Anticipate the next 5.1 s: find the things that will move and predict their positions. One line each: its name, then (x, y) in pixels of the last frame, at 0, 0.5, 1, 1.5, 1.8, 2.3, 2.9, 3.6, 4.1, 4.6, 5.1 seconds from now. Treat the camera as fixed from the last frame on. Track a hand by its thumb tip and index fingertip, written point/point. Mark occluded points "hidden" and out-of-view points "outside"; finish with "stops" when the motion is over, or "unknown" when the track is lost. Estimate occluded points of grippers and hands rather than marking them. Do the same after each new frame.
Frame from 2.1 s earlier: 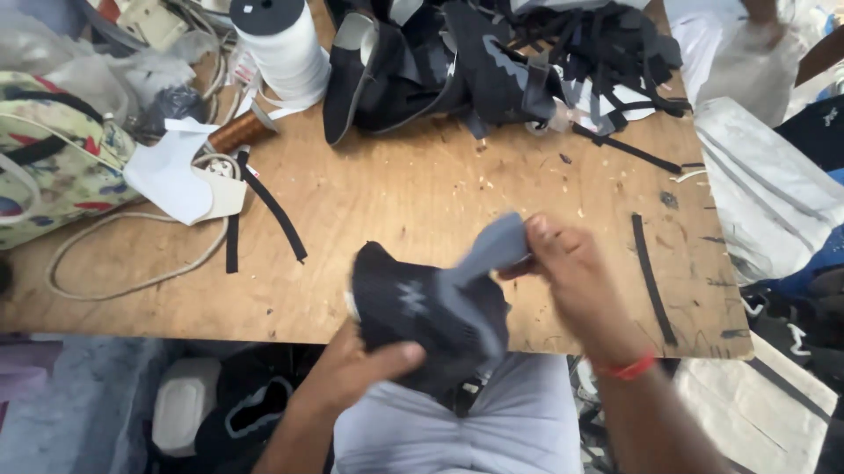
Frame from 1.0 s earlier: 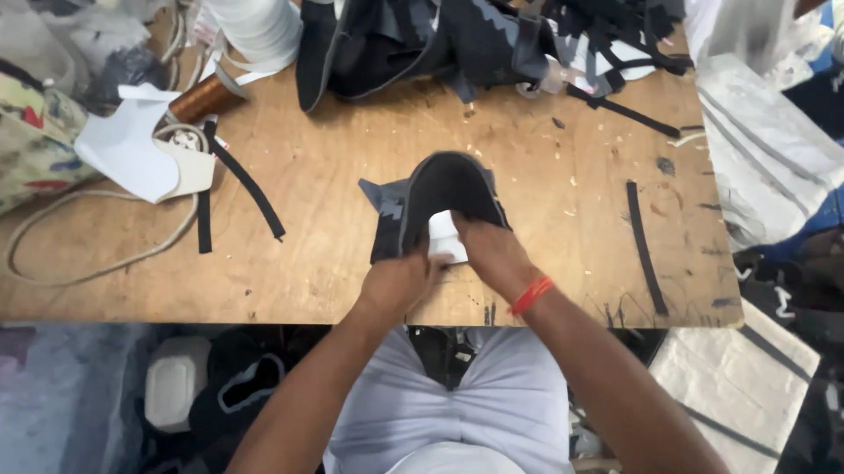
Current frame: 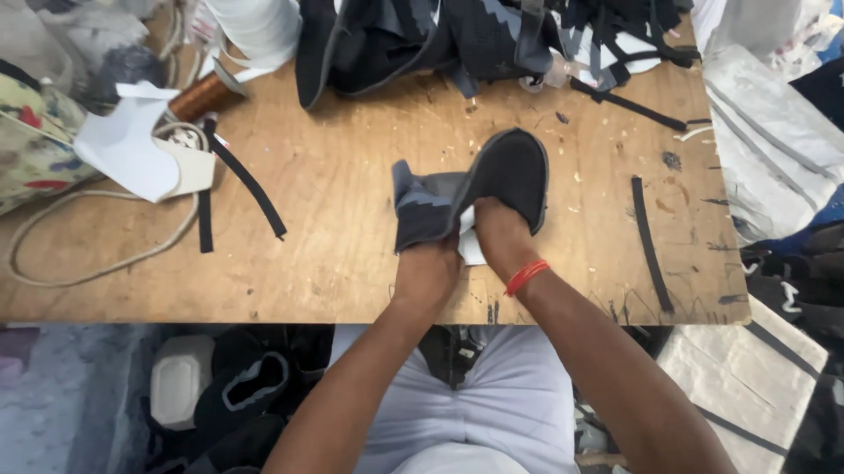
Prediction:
black and grey shoe upper: (471, 194) (475, 177) (466, 190) (459, 196) (439, 194) (464, 167) (472, 221) (482, 211) (451, 222) (441, 212) (451, 216)
left hand: (456, 253)/(452, 225) (461, 254)/(454, 224) (453, 253)/(449, 215) (453, 256)/(450, 216) (463, 253)/(447, 213) (458, 250)/(445, 214) (473, 234)/(472, 212) (451, 233)/(456, 220) (421, 275)/(437, 254) (428, 252)/(436, 228) (439, 243)/(441, 227)
right hand: (481, 219)/(477, 212) (485, 205)/(477, 200) (484, 235)/(472, 218) (465, 228)/(458, 222) (427, 228)/(433, 224) (449, 198)/(453, 196) (469, 244)/(462, 225) (469, 272)/(462, 252) (464, 259)/(459, 226) (459, 251)/(450, 218) (465, 242)/(455, 215)

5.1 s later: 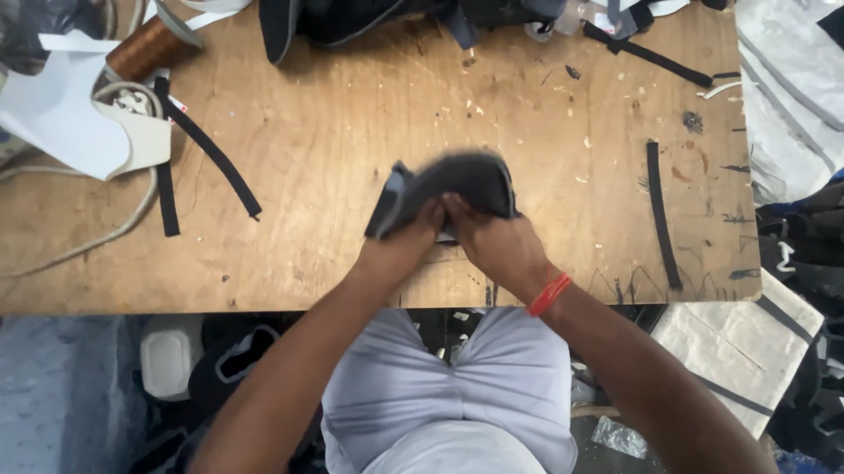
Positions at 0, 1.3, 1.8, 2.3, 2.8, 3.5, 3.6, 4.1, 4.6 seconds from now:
black and grey shoe upper: (446, 191) (385, 196) (383, 213) (384, 198) (395, 184) (407, 213) (400, 207) (382, 224) (453, 223)
left hand: (433, 220)/(434, 201) (395, 214)/(404, 192) (384, 215)/(404, 185) (410, 211)/(424, 187) (414, 205)/(420, 200) (406, 251)/(403, 205) (400, 242)/(403, 202) (411, 287)/(411, 262) (437, 236)/(415, 189)
right hand: (462, 223)/(451, 191) (418, 225)/(435, 192) (433, 213)/(435, 195) (452, 224)/(442, 210) (448, 225)/(439, 205) (413, 288)/(424, 226) (408, 288)/(420, 222) (395, 275)/(385, 248) (441, 306)/(439, 297)

